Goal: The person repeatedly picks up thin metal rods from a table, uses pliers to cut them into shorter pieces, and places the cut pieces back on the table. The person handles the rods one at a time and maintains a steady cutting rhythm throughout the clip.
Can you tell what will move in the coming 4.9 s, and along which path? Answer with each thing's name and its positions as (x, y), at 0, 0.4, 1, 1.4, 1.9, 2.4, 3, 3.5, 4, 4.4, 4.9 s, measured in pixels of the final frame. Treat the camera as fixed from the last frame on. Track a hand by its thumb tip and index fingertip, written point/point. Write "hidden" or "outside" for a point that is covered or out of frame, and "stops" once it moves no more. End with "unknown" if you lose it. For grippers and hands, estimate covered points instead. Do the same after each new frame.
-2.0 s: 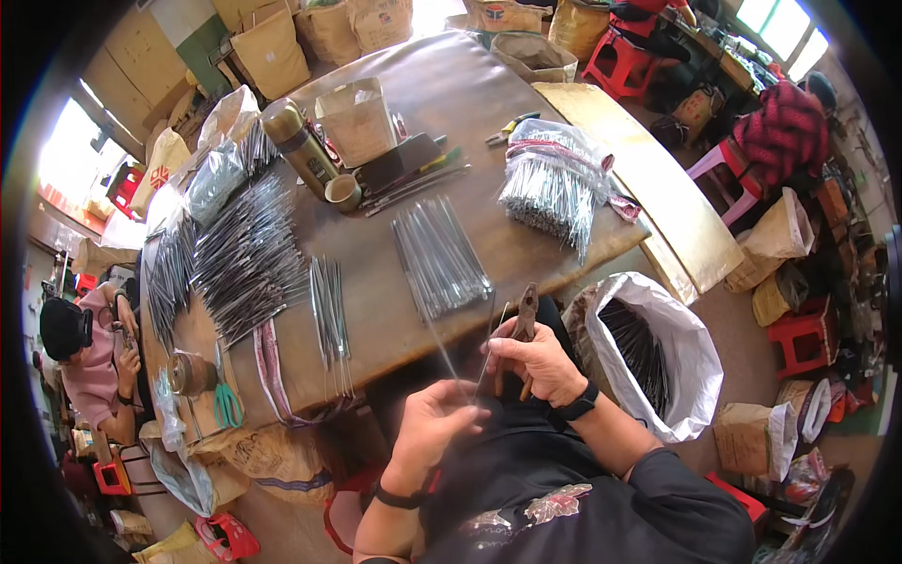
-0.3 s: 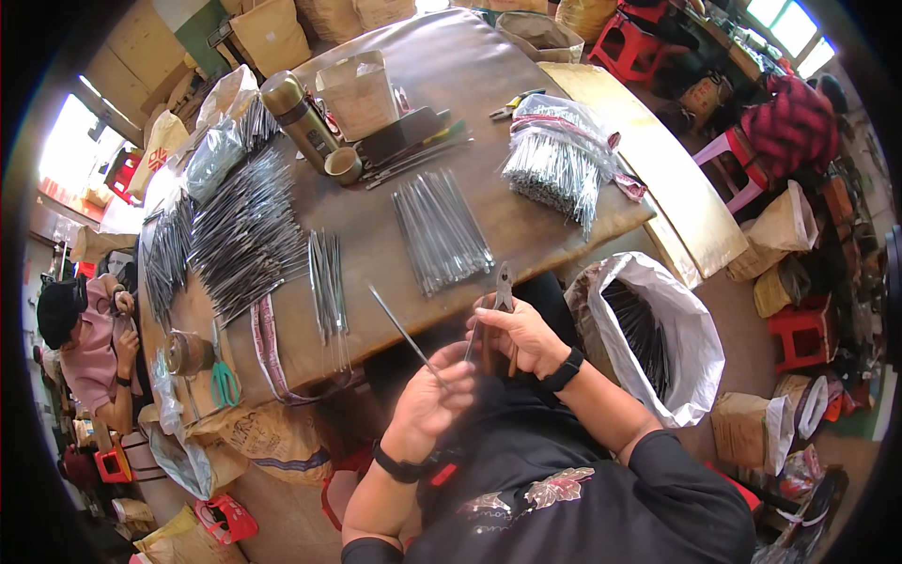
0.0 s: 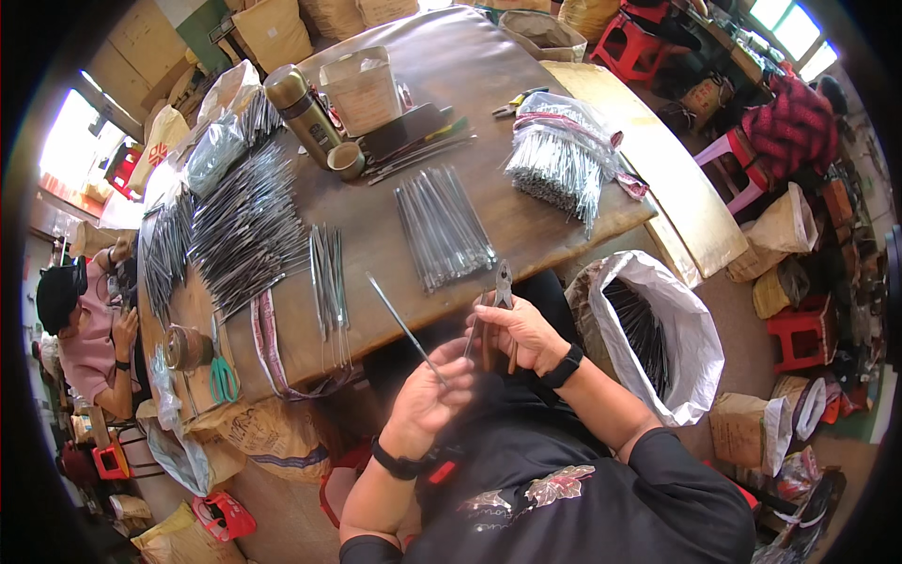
pliers with brown handles: (503, 302) (508, 299) (518, 337) (511, 347) (507, 327) (525, 308) (523, 311) (624, 254) (612, 217) (624, 229) (633, 229)
flat metal rod: (406, 329) (424, 340) (525, 399) (529, 388) (512, 322) (317, 276) hidden hidden hidden hidden hidden
thin metal wire: (472, 333) (478, 326) (488, 319) (488, 317) (480, 308) (320, 290) hidden hidden hidden hidden hidden
flat metal rod: hidden hidden hidden hidden hidden hidden hidden (392, 252) (403, 260) (399, 269) (385, 280)
left hand: (463, 362)/(466, 341) (466, 361)/(471, 346) (464, 361)/(468, 347) (466, 360)/(471, 344) (466, 366)/(447, 336) (331, 319)/(323, 315) (420, 284)/(405, 279) (393, 290)/(391, 283) (400, 306)/(400, 294) (395, 315)/(394, 303) (383, 327)/(383, 316)
right hand: (480, 308)/(479, 303) (487, 305)/(484, 301) (526, 384)/(500, 352) (527, 360)/(512, 343) (523, 348)/(517, 336) (531, 341)/(512, 322) (531, 351)/(510, 334) (625, 260)/(614, 246) (588, 222)/(599, 223) (598, 228)/(607, 226) (606, 231)/(611, 223)

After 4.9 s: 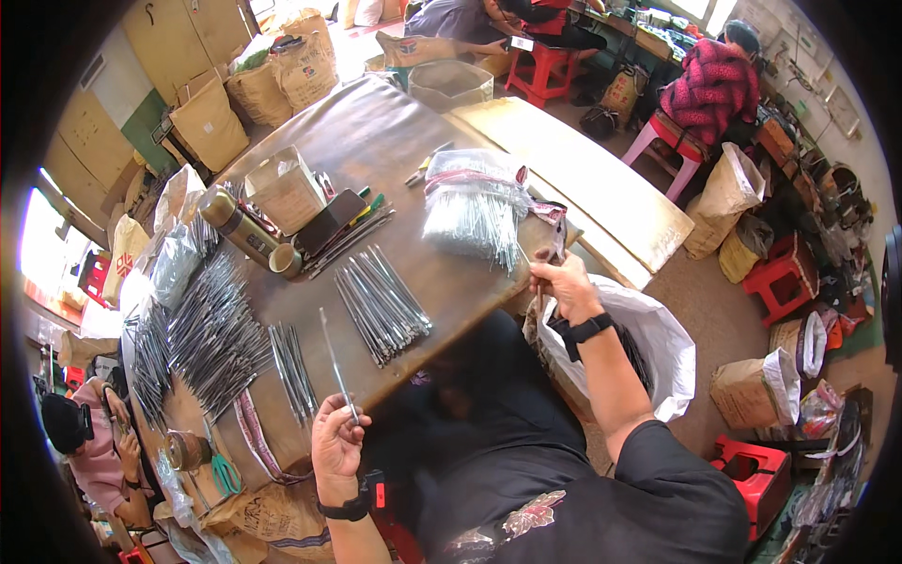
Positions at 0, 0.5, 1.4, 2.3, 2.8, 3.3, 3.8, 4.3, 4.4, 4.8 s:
pliers with brown handles: (558, 257) (546, 262) (452, 351) (454, 345) (447, 347) (477, 356) (457, 387) (456, 375) (451, 376) (473, 358)
flat metal rod: (338, 365) (346, 357) (351, 367) (399, 381) (434, 407) (472, 433) (480, 425) (445, 363) (415, 354) (284, 367)
thin metal wire: (527, 259) (536, 253) (445, 349) (433, 377) (430, 361) (428, 365) (430, 366) (422, 360) (419, 344) (291, 376)
left hand: (346, 406)/(345, 397) (360, 412)/(358, 394) (413, 415)/(400, 410) (436, 430)/(431, 408) (400, 399)/(416, 407) (416, 402)/(414, 386) (414, 401)/(413, 385) (410, 409)/(394, 389) (398, 407)/(387, 392) (317, 395)/(307, 393)
right hand: (531, 267)/(536, 257) (536, 246)/(530, 249) (424, 380)/(428, 368) (433, 369)/(429, 356) (427, 376)/(425, 366) (484, 386)/(456, 373) (477, 397)/(458, 382) (472, 389)/(462, 378) (466, 392)/(453, 377) (484, 385)/(467, 377)

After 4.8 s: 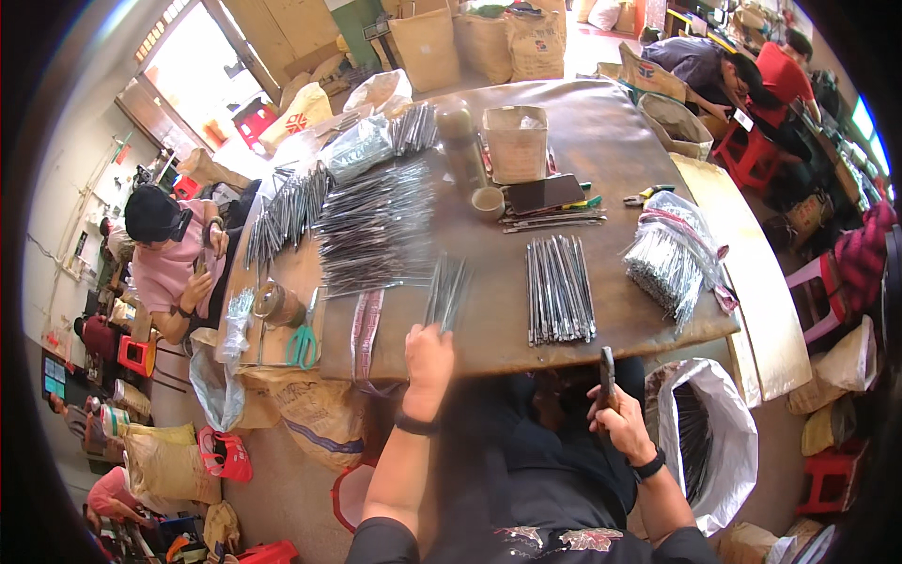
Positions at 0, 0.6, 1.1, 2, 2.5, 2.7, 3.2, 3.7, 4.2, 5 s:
pliers with brown handles: (607, 384) (617, 389) (636, 385) (700, 368) (715, 323) (706, 320) (706, 322) (698, 336) (711, 341) (704, 333)
flat metal rod: hidden (529, 288) (524, 291) (533, 308) (531, 315) (533, 321) (530, 321) (518, 323) (503, 331) (522, 344)
left hand: (451, 334)/(442, 327) (534, 323)/(522, 323) (531, 324)/(518, 314) (523, 349)/(529, 337) (522, 354)/(528, 341) (525, 356)/(531, 346) (522, 362)/(527, 351) (507, 369)/(513, 359) (487, 378)/(491, 365) (504, 385)/(511, 372)
right hand: (602, 412)/(591, 396) (609, 422)/(598, 404) (628, 415)/(618, 397) (704, 376)/(696, 359) (699, 320)/(698, 332) (693, 315)/(692, 324) (690, 316)/(691, 322) (703, 316)/(700, 324) (702, 334)/(699, 339) (702, 323)/(696, 319)

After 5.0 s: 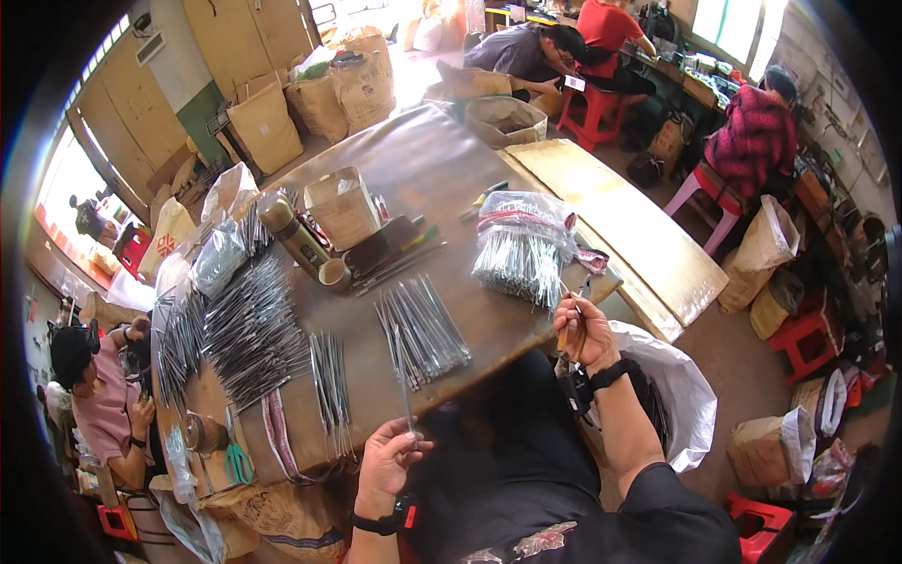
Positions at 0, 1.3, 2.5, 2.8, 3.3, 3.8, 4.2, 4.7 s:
pliers with brown handles: (581, 305) (524, 360) (507, 387) (503, 392) (524, 367) (518, 376) (504, 379) (487, 388)
flat metal rod: (406, 392) (429, 382) (429, 385) (419, 383) (438, 388) (459, 383) (453, 397) hidden
thin metal wire: (568, 292) (501, 346) (463, 366) (467, 404) (485, 399) (491, 407) (482, 405) hidden
left hand: (409, 433)/(411, 420) (437, 434)/(438, 422) (472, 429)/(460, 420) (471, 432)/(461, 424) (471, 437)/(467, 421) (484, 443)/(489, 428) (477, 444)/(475, 423) (461, 427)/(456, 423)
right hand: (575, 297)/(567, 296) (508, 383)/(508, 375) (480, 402)/(485, 395) (478, 412)/(482, 406) (496, 379)/(497, 371) (496, 389)/(492, 380) (482, 399)/(482, 391) (466, 405)/(469, 395)

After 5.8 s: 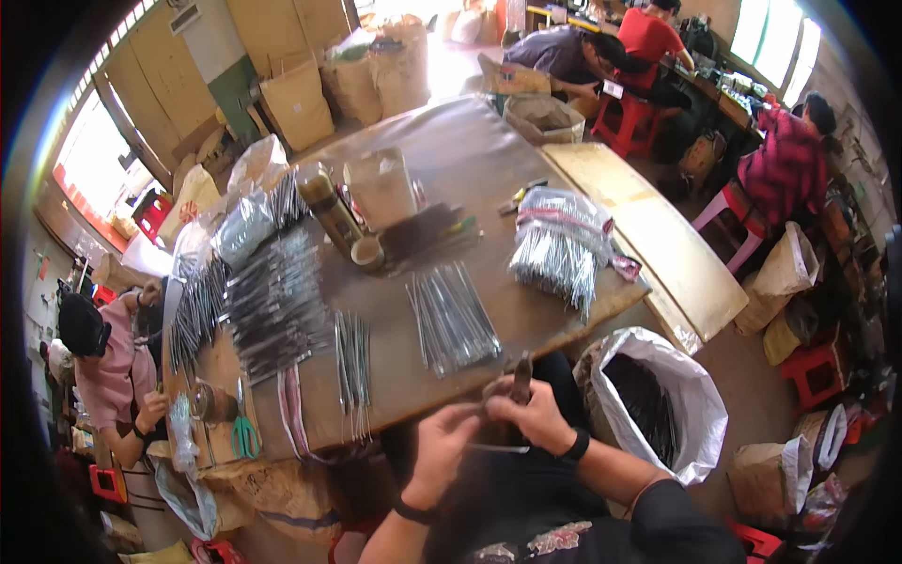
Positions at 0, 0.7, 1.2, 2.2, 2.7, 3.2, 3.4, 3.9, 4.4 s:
pliers with brown handles: (520, 385) (516, 414) (513, 412) (539, 379) (550, 382) (625, 347) (625, 346) (628, 364) (627, 358)
flat metal rod: (492, 447) (525, 456) (526, 442) hidden hidden hidden hidden hidden hidden
left hand: (477, 417)/(478, 405) (475, 419)/(477, 404) (479, 416)/(479, 403) (395, 380)/(378, 375) (424, 359)/(421, 355) (426, 365)/(423, 358) (425, 377)/(422, 364) (430, 379)/(431, 364) (429, 384)/(428, 368)
right hand: (491, 402)/(490, 394) (521, 435)/(506, 395) (528, 423)/(522, 410) (542, 410)/(524, 396) (556, 417)/(540, 406) (642, 350)/(618, 343) (639, 358)/(622, 338) (627, 352)/(621, 357) (616, 351)/(615, 351)

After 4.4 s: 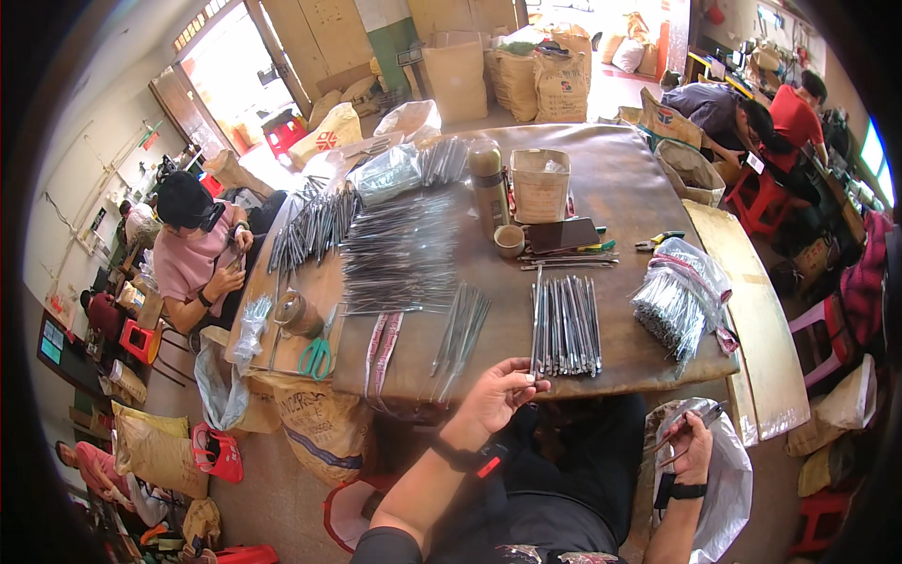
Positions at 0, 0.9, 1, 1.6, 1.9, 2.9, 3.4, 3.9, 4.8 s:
pliers with brown handles: (696, 424) (699, 415) (713, 403) (695, 367) (700, 370) (709, 369) (642, 391) (610, 402) (614, 395)
flat metal rod: (537, 323) (504, 338) (497, 347) (500, 357) (500, 359) (500, 364) (532, 356) (526, 356) (555, 385)
thin metal wire: hidden hidden hidden hidden hidden (709, 350) (621, 393) (606, 398) (583, 398)
left hand: (528, 377)/(532, 363) (519, 383)/(517, 369) (511, 385)/(508, 374) (511, 395)/(507, 384) unknown
right hand: (690, 414)/(689, 414) (700, 397)/(698, 401) (699, 393)/(699, 395) (678, 358)/(678, 363) (685, 362)/(683, 367) (711, 347)/(708, 352) (613, 398)/(618, 391) (574, 410)/(577, 406) (584, 398)/(581, 393)

